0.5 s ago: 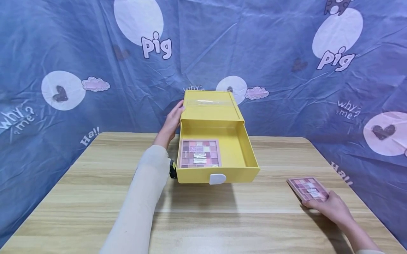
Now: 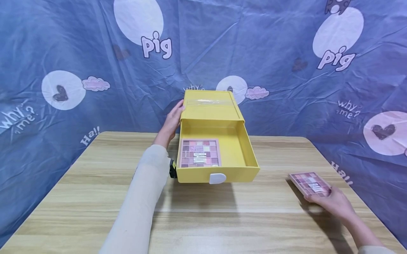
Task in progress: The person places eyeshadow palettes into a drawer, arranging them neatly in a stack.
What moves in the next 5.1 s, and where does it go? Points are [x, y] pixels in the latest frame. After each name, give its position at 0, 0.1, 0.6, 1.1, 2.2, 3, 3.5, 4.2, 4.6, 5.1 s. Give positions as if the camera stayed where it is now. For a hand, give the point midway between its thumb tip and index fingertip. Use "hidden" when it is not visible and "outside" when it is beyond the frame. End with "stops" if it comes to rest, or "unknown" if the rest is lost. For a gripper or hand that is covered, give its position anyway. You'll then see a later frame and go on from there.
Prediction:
pink eyeshadow palette labeled BACK: [310, 185] [311, 182] [308, 165] [303, 148] [271, 119] [230, 125] [215, 131] [201, 145] [198, 149] [198, 151]
right hand: [326, 195] [327, 192] [323, 176] [317, 159] [285, 125] [250, 127] [235, 135] [220, 146] [216, 150] [214, 151]

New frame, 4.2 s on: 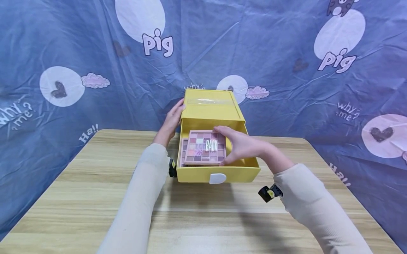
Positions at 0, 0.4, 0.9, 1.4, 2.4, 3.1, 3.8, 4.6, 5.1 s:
yellow drawer with white tab: [221, 158] [221, 158] [221, 158] [221, 158] [221, 158] [223, 157] [221, 149] [216, 138] [214, 131]
right hand: [221, 147] [217, 151] [215, 151] [219, 138] [223, 198] [217, 187] [217, 174] [215, 152] [213, 141]

